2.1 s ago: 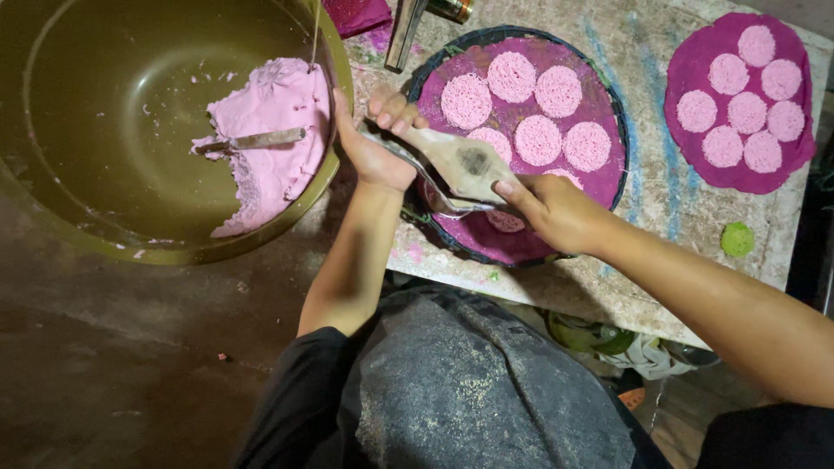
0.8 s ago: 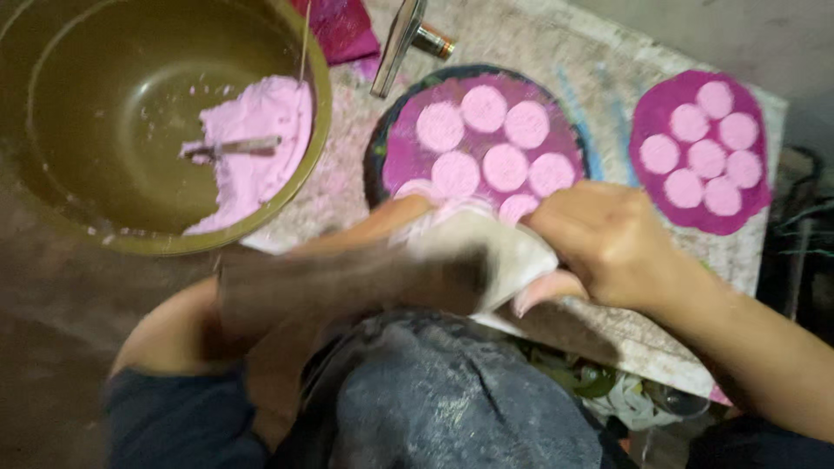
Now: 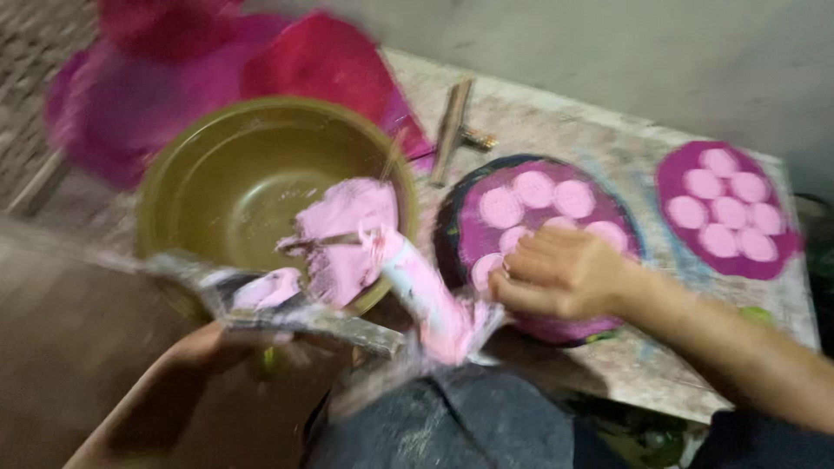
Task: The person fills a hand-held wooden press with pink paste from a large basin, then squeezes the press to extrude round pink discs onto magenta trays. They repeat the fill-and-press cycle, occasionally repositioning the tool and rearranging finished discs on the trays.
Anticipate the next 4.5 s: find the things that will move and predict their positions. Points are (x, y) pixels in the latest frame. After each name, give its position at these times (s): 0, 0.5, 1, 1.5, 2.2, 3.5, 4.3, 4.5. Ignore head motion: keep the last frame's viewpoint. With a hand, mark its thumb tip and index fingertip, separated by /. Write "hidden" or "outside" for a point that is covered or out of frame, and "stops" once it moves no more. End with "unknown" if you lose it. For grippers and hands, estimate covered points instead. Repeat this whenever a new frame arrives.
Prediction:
wooden hand press: (352, 319) (211, 261) (228, 268) (205, 249) (299, 239) (304, 215) (288, 228) (251, 227)
flat paste spatula: (326, 241) (321, 246) (344, 261) (370, 278) (325, 242) (352, 216) (329, 217) (322, 217)
left hand: (289, 337)/(319, 313) (241, 256)/(221, 245) (261, 254)/(240, 237) (236, 238)/(204, 221) (305, 249)/(301, 231) (309, 232)/(291, 197) (298, 246)/(292, 212) (259, 248)/(235, 206)
right hand: (499, 287)/(502, 276) (344, 236)/(340, 222) (349, 258)/(348, 256) (390, 275)/(360, 277) (352, 251)/(324, 238) (358, 226)/(358, 219) (324, 238)/(306, 226) (364, 213)/(336, 199)

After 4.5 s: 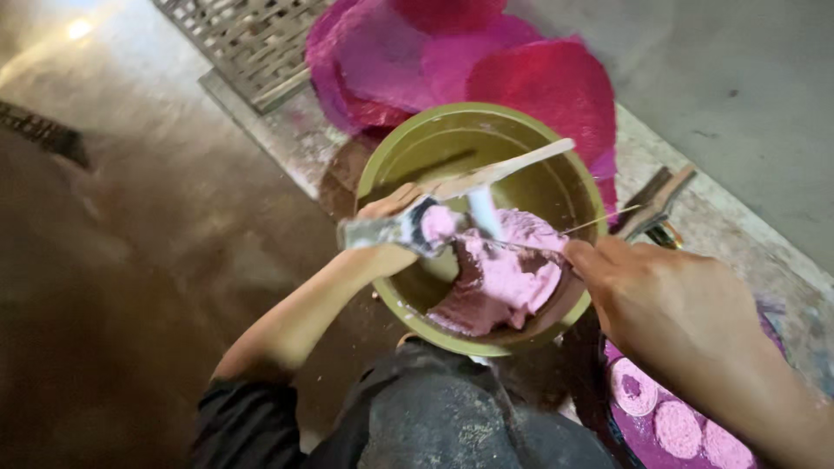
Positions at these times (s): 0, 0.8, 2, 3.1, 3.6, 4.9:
wooden hand press: (440, 216) (433, 180) (674, 400) (719, 410) (706, 394) outside
flat paste spatula: (515, 245) (462, 252) (462, 281) stops
small ring mold: (633, 387) (633, 387) (633, 387) (633, 387) (633, 387) (507, 351)
left hand: (437, 238)/(438, 192) (435, 207)/(434, 168) (583, 387)/(605, 363) (646, 286)/(668, 294) (648, 272)/(669, 288) (517, 373)/(500, 320)
right hand: (590, 279)/(565, 249) (497, 293)/(485, 253) (793, 445)/outside (753, 445)/outside (728, 433)/(695, 461) outside

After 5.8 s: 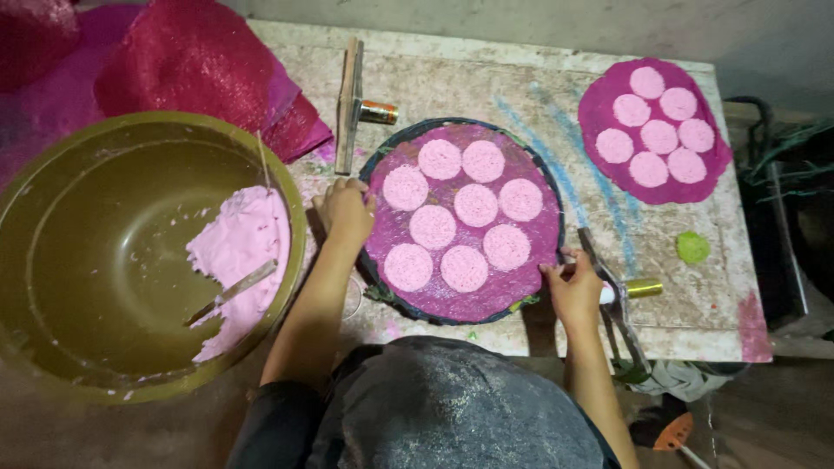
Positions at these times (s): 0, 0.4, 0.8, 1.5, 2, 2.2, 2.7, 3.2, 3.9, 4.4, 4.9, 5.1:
wooden hand press: (612, 294) (612, 294) (612, 294) (612, 294) (612, 294) (612, 294) (600, 275) (585, 196) (589, 209) (649, 233) (725, 289) (728, 291)
round magenta mesh sheet: (460, 221) (456, 218) (466, 217) (694, 201) (676, 208) stops
round magenta mesh sheet: hidden hidden hidden hidden hidden hidden hidden hidden (230, 40) outside (518, 91) (480, 213)
left hand: (373, 196)/(366, 186) (371, 185)/(378, 172) (403, 182)/(408, 159) (640, 138)/(668, 113) (558, 148)/(569, 123) (422, 154)/(422, 125) (234, 191)/(222, 159) (308, 104)/(259, 37) (235, 26)/(240, 28) outside (419, 64)/(403, 10) (415, 181)/(403, 149)
right hand: (540, 262)/(561, 247) (541, 239)/(547, 239) (545, 220)/(547, 220) (803, 209)/(799, 212) (697, 298)/(702, 290) (588, 350)/(637, 315) (580, 270)/(624, 247) (552, 268)/(568, 230) (544, 265)/(568, 237) (593, 284)/(608, 257) (649, 324)/(674, 295) (655, 332)/(687, 292)

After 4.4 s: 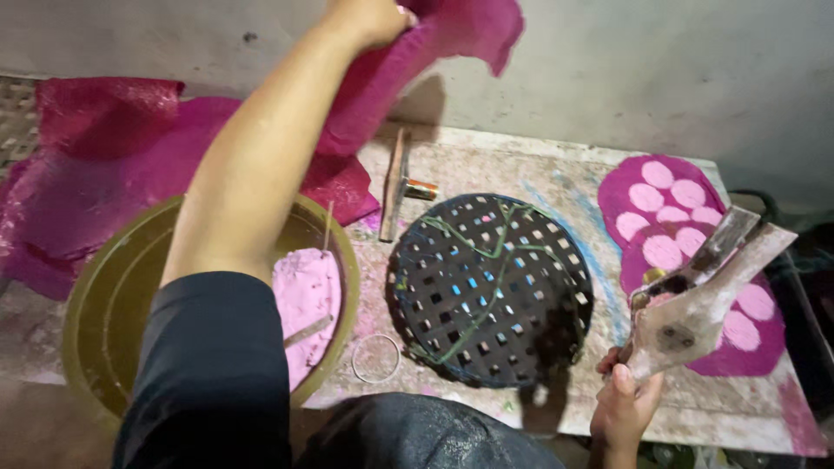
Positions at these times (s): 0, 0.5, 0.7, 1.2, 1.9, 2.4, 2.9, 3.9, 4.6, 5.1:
wooden hand press: (678, 319) (760, 380) (764, 382) (694, 342) (615, 304) (509, 329) (473, 304) (483, 294) (518, 292) (619, 317)
small ring mold: (375, 358) (375, 358) (375, 358) (375, 358) (454, 331) (464, 327) stops
round magenta mesh sheet: (417, 52) (540, 183) (502, 288) stops
left hand: (438, 15)/(420, 8) (457, 159)/(444, 116) (444, 257)/(433, 227) (401, 287)/(397, 270) (432, 324)/(427, 320) (404, 246)/(457, 242) (381, 246)/(401, 257) (397, 235)/(416, 248) (444, 302)/(432, 271) (471, 350)/(448, 287)
right hand: (624, 368)/(635, 341) (685, 415)/(707, 385) (694, 424)/(720, 382) (658, 413)/(656, 364) (583, 377)/(576, 325) (566, 337)/(550, 382) (513, 315)/(533, 357) (517, 306)/(528, 316) (566, 336)/(536, 332) (646, 372)/(605, 345)

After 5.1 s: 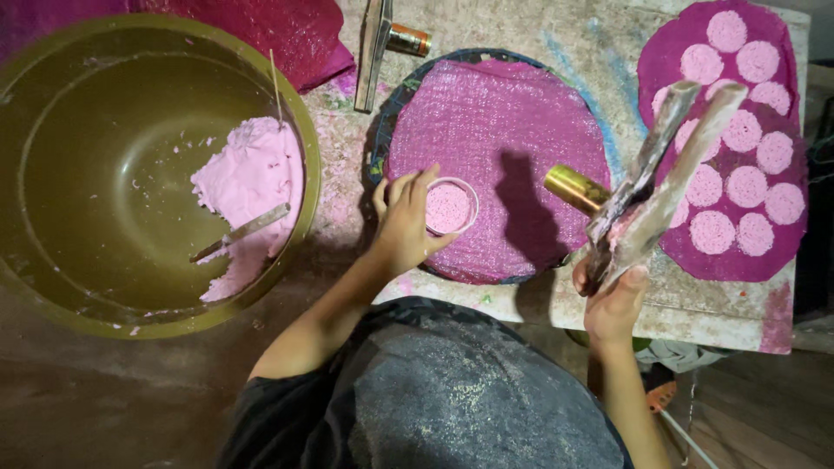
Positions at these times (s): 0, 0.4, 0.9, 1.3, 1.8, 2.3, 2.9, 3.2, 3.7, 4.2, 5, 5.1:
wooden hand press: (632, 215) (537, 203) (382, 383) (230, 247) (86, 245) (104, 257) (83, 246) (187, 205) (169, 191) (170, 191) (128, 180) (84, 183)
flat paste spatula: (241, 232) (241, 232) (241, 232) (241, 232) (228, 232) (233, 245) (242, 268) (180, 221) (119, 231) (129, 212) (136, 191) (77, 174)
small ring mold: (448, 206) (447, 173) (445, 131) stops
left hand: (454, 237)/(433, 164) (481, 241)/(510, 150) (356, 332)/(370, 321) (182, 283)/(219, 269) (125, 241)/(106, 242) (136, 245)/(105, 246) (126, 238)/(58, 234) (212, 222)/(154, 180) (201, 226)/(136, 166) (178, 196)/(196, 180) (153, 197)/(151, 179) (129, 189)/(113, 185)
right hand: (644, 275)/(604, 240) (546, 271)/(561, 249) (437, 397)/(460, 338) (354, 178)/(336, 171) (278, 221)/(253, 202) (324, 201)/(307, 187) (316, 260)/(286, 244) (252, 205)/(239, 193) (212, 218)/(199, 206) (244, 186)/(208, 175) (255, 186)/(225, 162) (204, 180)/(155, 135)

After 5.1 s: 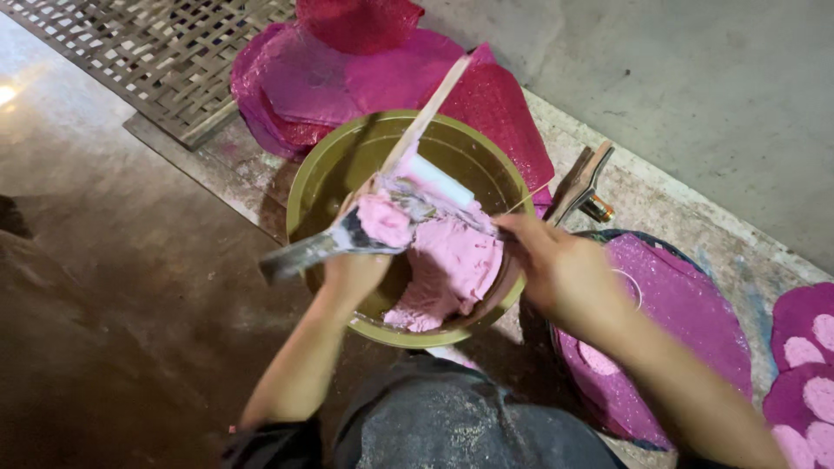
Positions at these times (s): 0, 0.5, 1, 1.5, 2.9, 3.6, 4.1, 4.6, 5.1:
wooden hand press: (387, 211) (400, 204) (362, 179) (525, 323) (796, 462) (692, 421) (714, 412) (663, 365) (653, 366)
flat paste spatula: (456, 216) (458, 225) (441, 266) hidden (453, 286) stops
round magenta mesh sheet: (654, 339) (654, 339) (654, 339) (654, 339) (646, 354) (675, 339) stops
left hand: (407, 228)/(405, 221) (407, 225)/(397, 188) (383, 219)/(385, 206) (501, 347)/(502, 320) (570, 347)/(583, 318) (641, 285)/(679, 289) (654, 309)/(706, 300) (595, 259)/(615, 261) (596, 265)/(610, 270)
right hand: (508, 255)/(497, 213) (475, 250)/(466, 223) (458, 275)/(441, 239) (598, 347)/(638, 300) outside/(727, 444) outside/(662, 447) outside (725, 418)/(674, 442) (707, 411)/(674, 446)

